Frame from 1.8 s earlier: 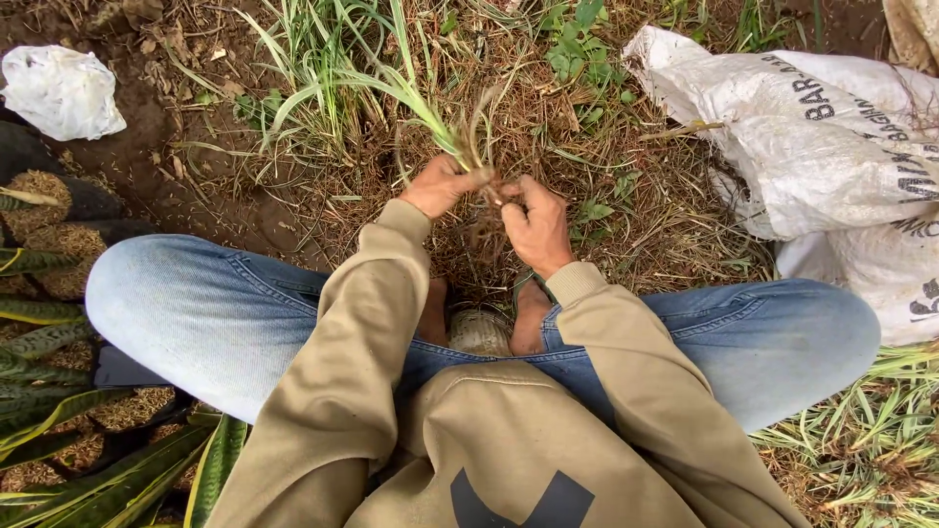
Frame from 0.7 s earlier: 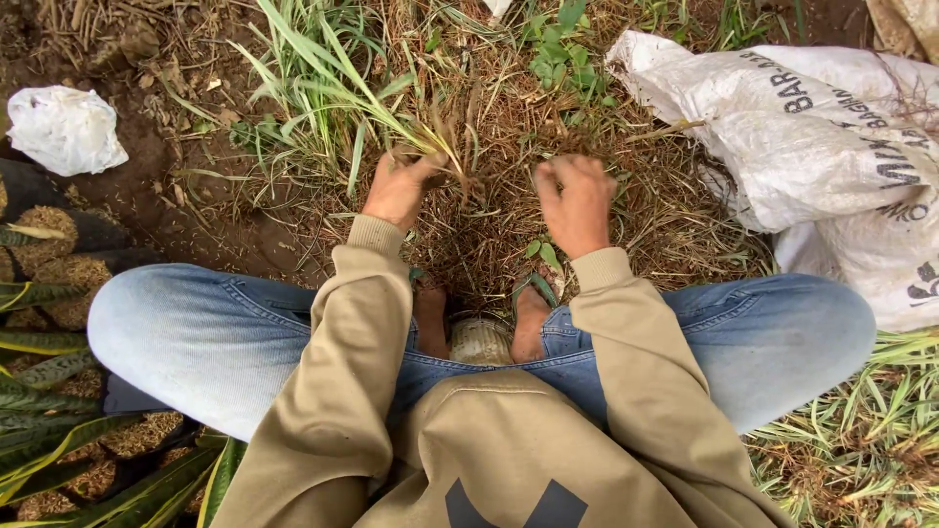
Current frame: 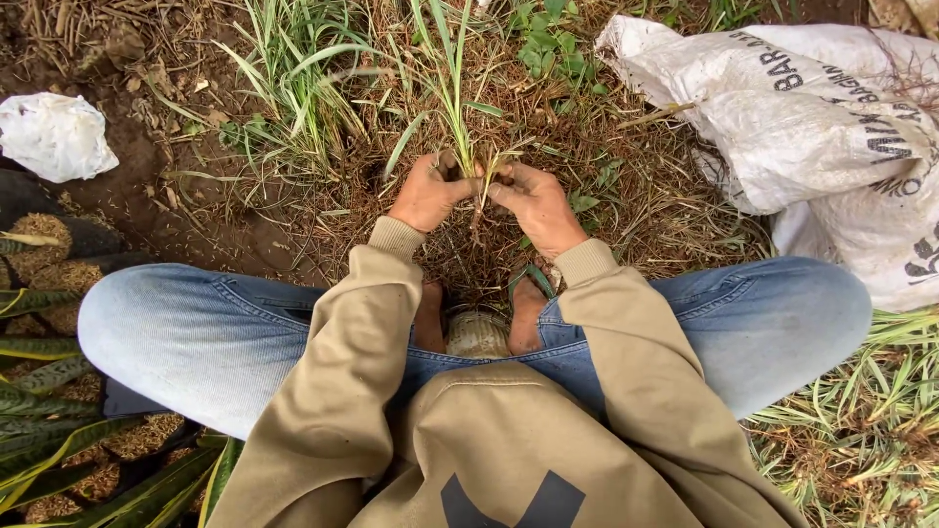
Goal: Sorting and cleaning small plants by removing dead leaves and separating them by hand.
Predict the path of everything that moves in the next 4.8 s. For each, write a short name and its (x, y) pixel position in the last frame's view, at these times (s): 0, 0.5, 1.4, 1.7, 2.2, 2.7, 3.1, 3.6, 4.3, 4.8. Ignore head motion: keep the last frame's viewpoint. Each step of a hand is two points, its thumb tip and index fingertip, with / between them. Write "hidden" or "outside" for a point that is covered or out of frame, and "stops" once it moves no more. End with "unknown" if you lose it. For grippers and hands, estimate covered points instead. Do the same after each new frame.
small striped-leaf plant sprig: (455, 117) (461, 124) (458, 126) (456, 124) (434, 118) (438, 117) (420, 123) (335, 108) (437, 114) (461, 125)
left hand: (482, 187)/(471, 173) (494, 189)/(481, 184) (485, 185)/(479, 168) (492, 184)/(479, 161) (488, 175)/(473, 159) (487, 158)/(472, 145) (479, 161)/(470, 167) (405, 124)/(412, 126) (479, 174)/(469, 168) (495, 188)/(491, 178)
right hand: (493, 192)/(486, 181) (492, 189)/(495, 183) (501, 181)/(502, 171) (503, 174)/(507, 162) (507, 176)/(501, 171) (504, 178)/(492, 177) (496, 184)/(485, 193) (539, 156)/(541, 147) (492, 204)/(492, 187) (505, 192)/(502, 188)

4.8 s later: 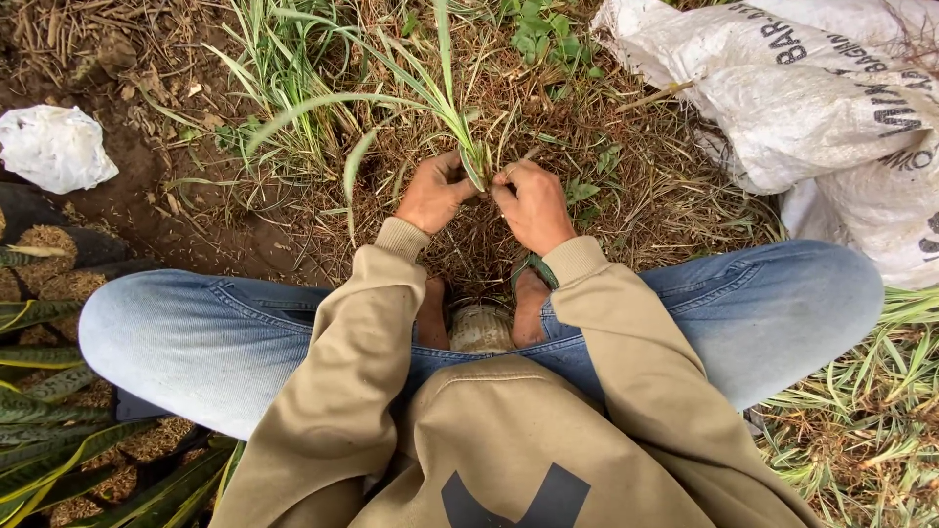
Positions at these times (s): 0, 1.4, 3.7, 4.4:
large striped-leaf plant clump: (296, 76) (296, 76) (408, 103) (402, 110)
left hand: (489, 183)/(485, 172) (483, 169)/(472, 163) (438, 178)/(401, 171) (454, 194)/(433, 173)
right hand: (500, 187)/(497, 183) (489, 204)/(493, 185) (476, 171)/(489, 158) (476, 191)/(486, 170)

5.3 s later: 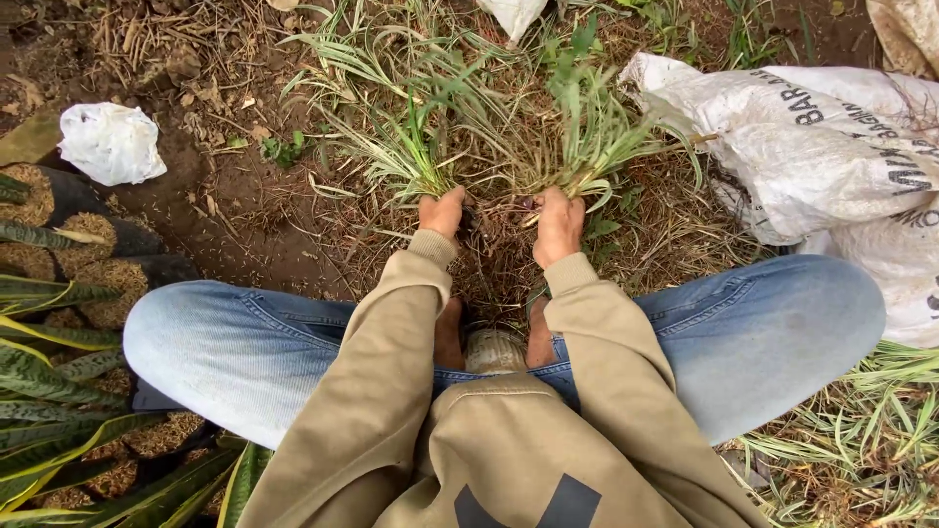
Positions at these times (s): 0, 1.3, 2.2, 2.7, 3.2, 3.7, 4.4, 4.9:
striped-leaf plant tuft with roots: (587, 139) (667, 100) (502, 133) (571, 133) (589, 119) (588, 142) (594, 83) (573, 102)
large striped-leaf plant clump: (414, 150) (283, 149) (337, 113) stops
medium striped-leaf plant clump: hidden hidden hidden (457, 135) (469, 126) (458, 161) (379, 156) (379, 156)
left hand: (465, 200)/(445, 203) (374, 174)/(325, 181) (505, 214)/(475, 202) (503, 199)/(495, 183) (510, 197)/(498, 190) (490, 221)/(470, 211) (481, 210)/(469, 204) (519, 228)/(516, 220)
right hand: (539, 198)/(550, 191) (610, 139)/(650, 128) (519, 197)/(523, 197) (549, 179)/(555, 178) (582, 147)/(568, 157) (581, 173)/(572, 177) (563, 132)/(562, 131) (555, 148)/(549, 155)

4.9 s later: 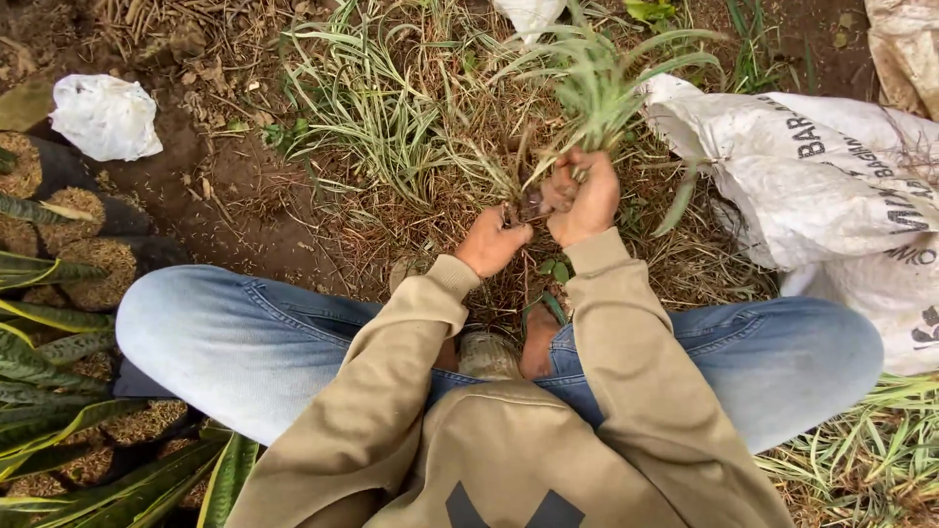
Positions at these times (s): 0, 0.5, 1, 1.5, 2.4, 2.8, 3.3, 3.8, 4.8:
striped-leaf plant tuft with roots: (594, 110) (690, 127) (519, 143) (553, 134) (617, 124) (615, 103) (592, 134) (539, 132) (505, 142)
thin plant tuft with dry leaves: hidden hidden hidden hidden hidden (501, 87) (462, 130) (462, 130) hidden
left hand: (528, 230)/(525, 222) (501, 233)/(478, 202) (499, 235)/(487, 204) (517, 229)/(516, 206) (486, 185)/(485, 186) (528, 141)/(531, 137) (484, 219)/(476, 222) (525, 212)/(528, 204) (526, 201)/(515, 201)
right hand: (574, 154)/(566, 161) (646, 149)/(648, 146) (504, 213)/(520, 187) (517, 194)/(558, 164) (582, 174)/(588, 146) (575, 170)/(568, 148) (597, 188)/(613, 192) (533, 198)/(533, 196) (540, 202)/(539, 189)

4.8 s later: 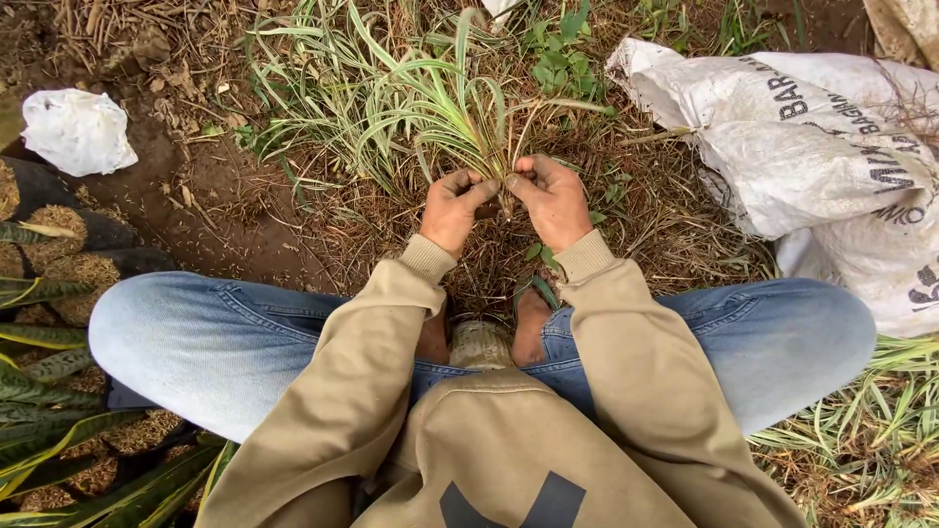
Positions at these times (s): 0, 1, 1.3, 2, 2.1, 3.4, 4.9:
striped-leaf plant tuft with roots: (472, 125) (495, 119) (490, 118) (496, 123) (496, 124) (431, 129) (488, 138)
left hand: (499, 185)/(488, 185) (499, 195)/(494, 191) (498, 191)/(492, 187) (507, 190)/(497, 185) (502, 193)/(497, 184) (460, 154)/(469, 172) (485, 185)/(478, 174)
right hand: (513, 184)/(511, 170) (504, 184)/(511, 172) (510, 185)/(514, 174) (508, 184)/(512, 175) (513, 184)/(512, 172) (492, 191)/(483, 199) (490, 209)/(488, 211)

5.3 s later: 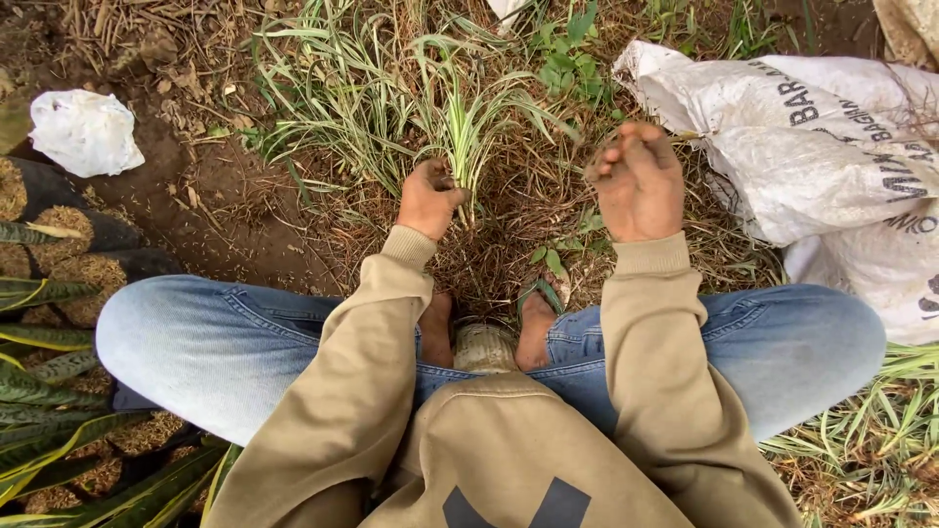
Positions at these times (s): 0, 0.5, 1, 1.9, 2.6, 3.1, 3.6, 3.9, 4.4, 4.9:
striped-leaf plant tuft with roots: (464, 139) (484, 135) (501, 144) (491, 144) (451, 139) (389, 112) (468, 140) (553, 119) outside hidden
medium striped-leaf plant clump: (374, 144) (374, 144) (374, 144) (374, 144) (374, 144) (374, 144) (374, 144) (374, 144) (374, 144) (394, 140)
left hand: (470, 194)/(450, 165) (497, 202)/(490, 187) (512, 202)/(500, 195) (509, 201)/(495, 192) (478, 174)/(459, 170) (405, 155)/(399, 150) (490, 183)/(500, 188) (535, 201)/(541, 217) (487, 218)/(483, 215) (432, 203)/(435, 196)
right hand: (620, 148)/(628, 132) (509, 201)/(505, 186) (512, 202)/(510, 198) (520, 195)/(514, 187) (514, 209)/(507, 215) (501, 250)/(487, 261) (523, 200)/(524, 185) (592, 178)/(589, 177) outside unknown

